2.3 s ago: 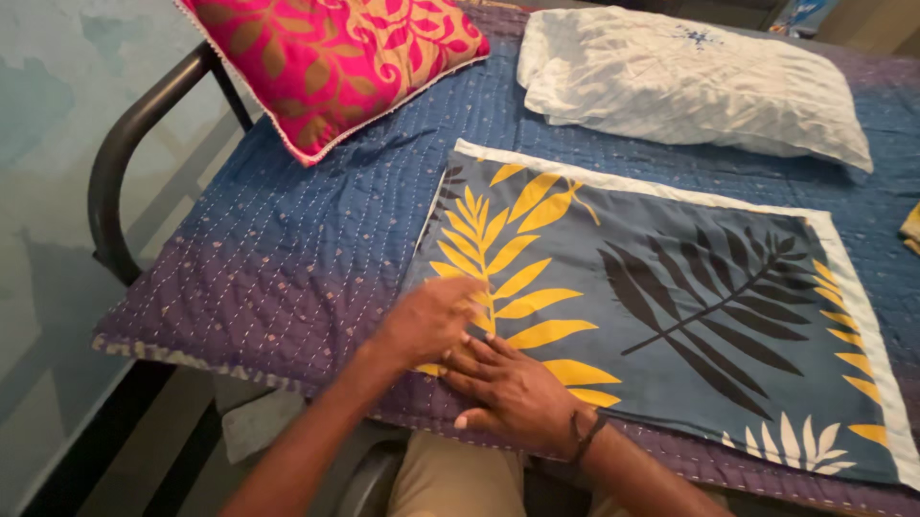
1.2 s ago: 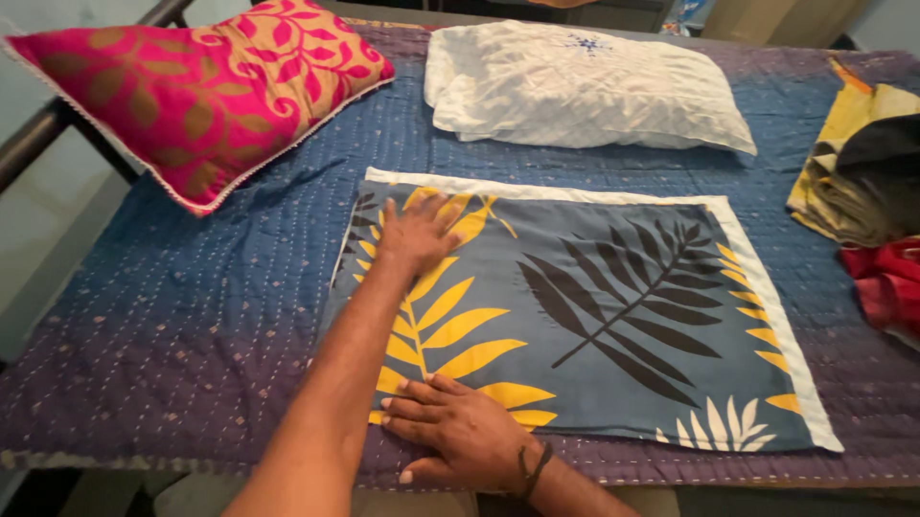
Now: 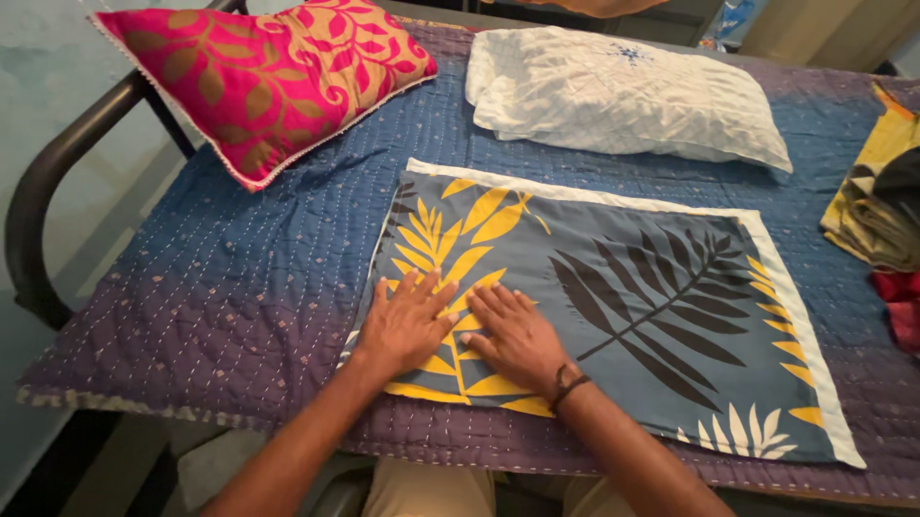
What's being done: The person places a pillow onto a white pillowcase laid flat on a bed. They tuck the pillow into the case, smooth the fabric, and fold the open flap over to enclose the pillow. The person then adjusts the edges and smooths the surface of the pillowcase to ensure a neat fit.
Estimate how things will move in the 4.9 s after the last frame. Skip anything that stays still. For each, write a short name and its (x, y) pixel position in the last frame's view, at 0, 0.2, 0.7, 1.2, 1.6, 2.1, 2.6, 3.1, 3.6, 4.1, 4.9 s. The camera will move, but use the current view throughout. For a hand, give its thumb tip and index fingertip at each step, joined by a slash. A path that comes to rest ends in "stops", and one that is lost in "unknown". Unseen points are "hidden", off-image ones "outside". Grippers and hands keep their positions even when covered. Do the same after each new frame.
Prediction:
blue-grey leaf-print pillowcase: (586, 302) (586, 302) (586, 302) (586, 302) (586, 302) (586, 302) (586, 302) (586, 302) (586, 302) (601, 299) (544, 209)
left hand: (454, 319)/(453, 282) (450, 288)/(444, 253) (435, 235)/(424, 202) (442, 237)/(438, 204) (458, 281)/(454, 247) (450, 287)/(442, 253) (493, 326)/(491, 285) (533, 352)/(536, 307) (435, 279)/(413, 243) (395, 295)/(386, 283) (291, 121)/(293, 134)
right hand: (467, 341)/(474, 298) (468, 309)/(472, 271) (460, 269)/(467, 235) (456, 270)/(462, 237) (480, 317)/(479, 277) (504, 355)/(499, 314) (547, 362)/(542, 317) (604, 371)/(602, 328) (693, 357)/(709, 319) (684, 449)/(695, 396) (623, 420)/(646, 354)

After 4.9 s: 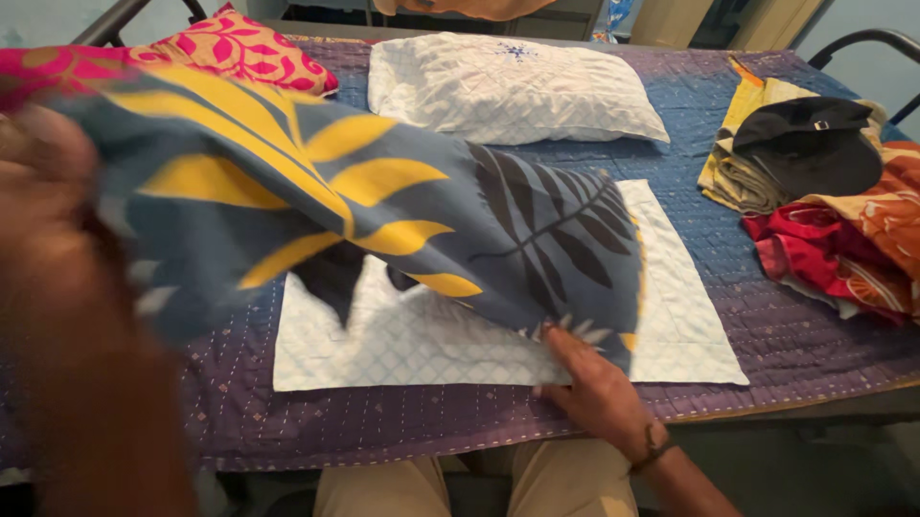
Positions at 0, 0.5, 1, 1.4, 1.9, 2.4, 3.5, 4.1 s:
blue-grey leaf-print pillowcase: (374, 208) (383, 208) (406, 283) (282, 296) (49, 301) stops
pink and gold patterned pillow: (216, 60) (216, 60) (216, 60) (216, 60) (216, 60) (151, 101) (244, 261) (254, 253)
left hand: (132, 161)/(137, 173) outside (449, 342)/(446, 296) (268, 261)/(268, 248) (131, 219)/(111, 221) (162, 151)/(161, 155) (307, 429)/(309, 450) (381, 375)/(389, 366)
right hand: (538, 391)/(547, 328) (496, 328)/(499, 295) (525, 333)/(531, 306) (536, 339)/(544, 305) (519, 329)/(526, 298) (521, 334)/(528, 305) (556, 359)/(554, 340) (576, 364)/(578, 336)

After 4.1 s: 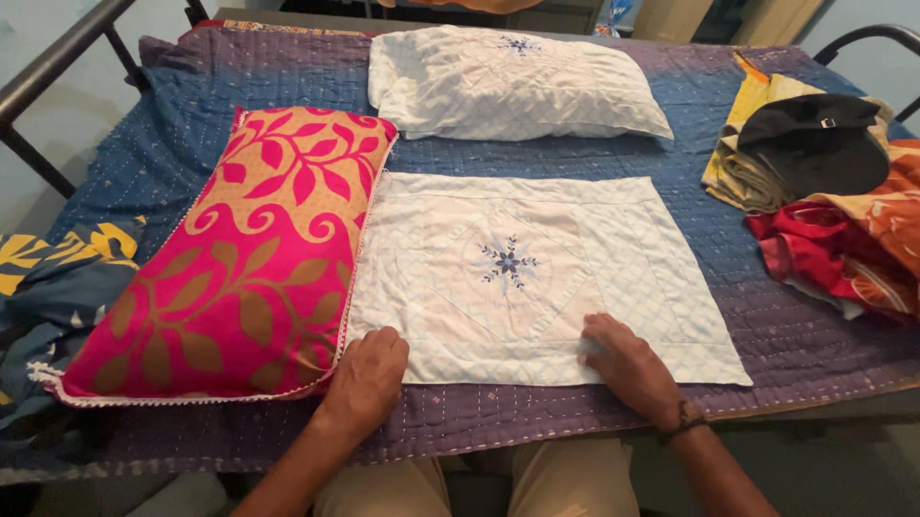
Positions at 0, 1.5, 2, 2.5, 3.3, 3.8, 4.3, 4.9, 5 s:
white embroidered pillowcase: (515, 270) (642, 189) (759, 241) (699, 208) (610, 270) (676, 277) (547, 203) (502, 226) (502, 223)
left hand: (391, 369)/(399, 360) (450, 302)/(440, 273) (623, 386)/(615, 310) (509, 214)/(525, 219) (442, 286)/(458, 250) (503, 288)/(529, 300) (442, 310)/(471, 331) (426, 295)/(404, 272) (412, 295)/(402, 279)
right hand: (584, 357)/(586, 329) (851, 129)/(855, 134) (903, 105)/(909, 100) outside (793, 178)/(790, 169) (863, 153)/(869, 147) (485, 38)/(470, 24) (625, 283)/(648, 310) (609, 302)/(634, 325)

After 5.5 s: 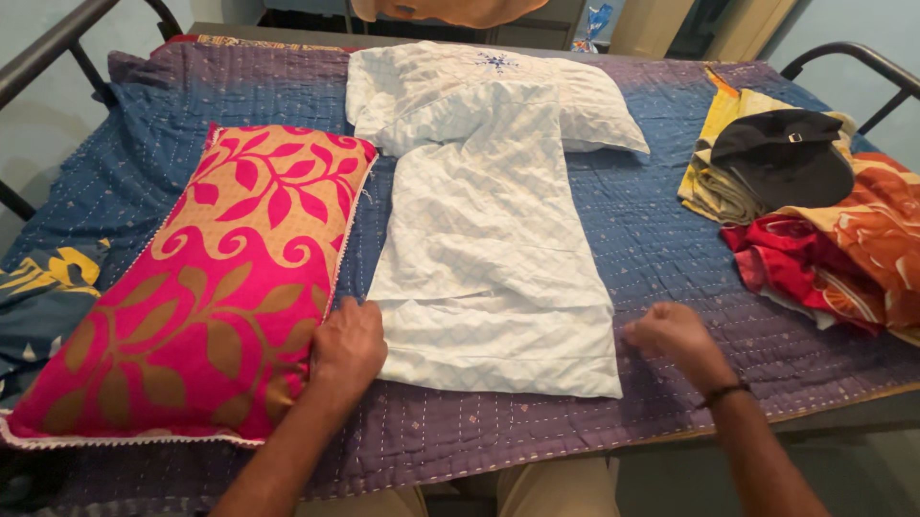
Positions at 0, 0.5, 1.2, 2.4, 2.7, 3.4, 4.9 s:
white embroidered pillowcase: (489, 247) (489, 240) (502, 235) (503, 258) (505, 305) (504, 307) (464, 138)
left hand: (365, 323)/(363, 317) (386, 290)/(387, 281) (424, 248)/(400, 258) (418, 284)/(414, 281) (393, 365)/(394, 366) (408, 275)/(399, 261) (398, 266)/(393, 233)
right hand: (625, 319)/(634, 330) (587, 286)/(610, 300) (622, 256)/(641, 259) (588, 287)/(602, 295) (662, 399)/(692, 405) (561, 260)/(582, 267) (564, 263)/(583, 232)

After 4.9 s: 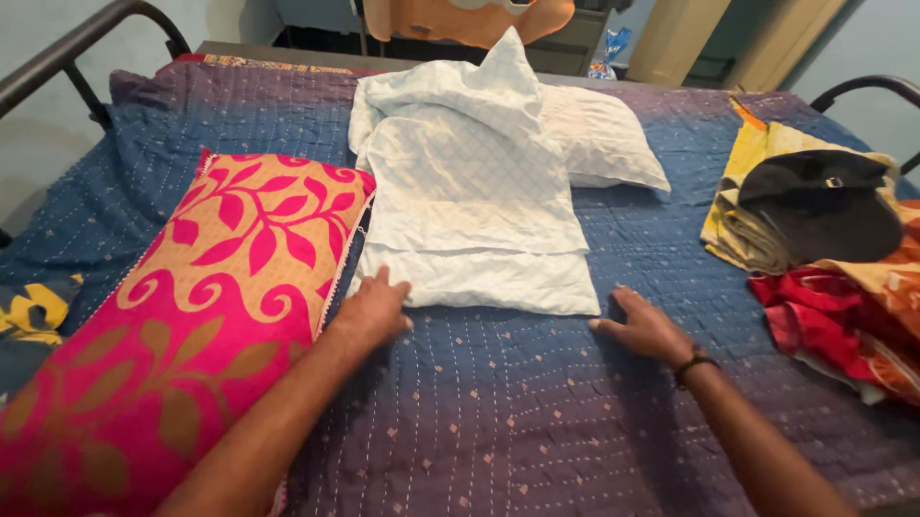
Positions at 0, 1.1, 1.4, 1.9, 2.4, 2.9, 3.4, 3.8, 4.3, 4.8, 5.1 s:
white embroidered pillowcase: (471, 187) (471, 187) (471, 187) (471, 187) (471, 187) (471, 187) (495, 193) (492, 175) (485, 161) (490, 163) (483, 165)
pink and gold patterned pillow: (198, 319) (198, 319) (215, 341) (206, 451) outside outside (573, 485) (538, 432) (522, 405) (534, 398) (532, 393)
left hand: (405, 326)/(403, 288) (268, 296)/(197, 267) (224, 274)/(203, 287) (170, 373)/(183, 352) (490, 486)/(496, 482) (440, 300)/(442, 294) (478, 270)/(474, 266) (488, 229)/(482, 221) (506, 205)/(495, 202) (481, 225)/(486, 219) (417, 239)/(427, 228)
right hand: (593, 326)/(615, 289) (655, 422)/(661, 373) (581, 433)/(586, 388) (463, 391)/(469, 366) (661, 421)/(612, 399) (660, 483)/(617, 453) (646, 457)/(612, 416) (583, 381)/(549, 349) (557, 350)/(535, 329) (572, 318)/(555, 313) (626, 283)/(606, 284)

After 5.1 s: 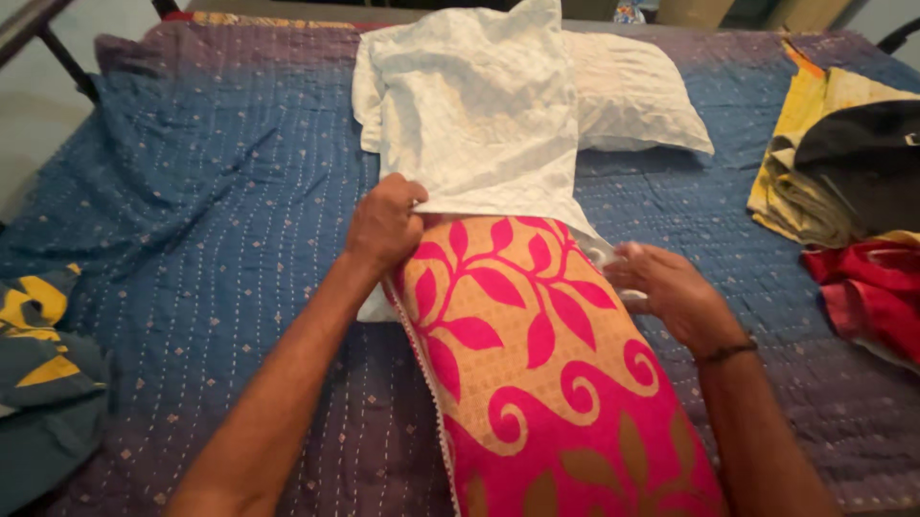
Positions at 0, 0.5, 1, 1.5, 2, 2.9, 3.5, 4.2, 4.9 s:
white embroidered pillowcase: (482, 126) (462, 126) (445, 133) (439, 137) (463, 128) (479, 147) (471, 142) (470, 141) (434, 200)
pink and gold patterned pillow: (546, 373) (546, 373) (537, 360) (541, 358) (547, 358) (552, 374) (537, 321) (541, 293) (486, 318)
left hand: (410, 210)/(421, 198) (379, 212)/(374, 216) (364, 225)/(360, 221) (415, 246)/(404, 242) (486, 237)/(479, 198) (585, 245)/(591, 240) (519, 191)/(521, 173) (409, 275)/(404, 282) (343, 330)/(327, 330)
right hand: (637, 254)/(614, 256) (441, 386)/(441, 329) (450, 408)/(455, 391) (426, 318)/(430, 314) (553, 428)/(534, 365) (615, 503)/(613, 482) (620, 407)/(601, 346) (518, 388)/(488, 349) (431, 436)/(385, 382)

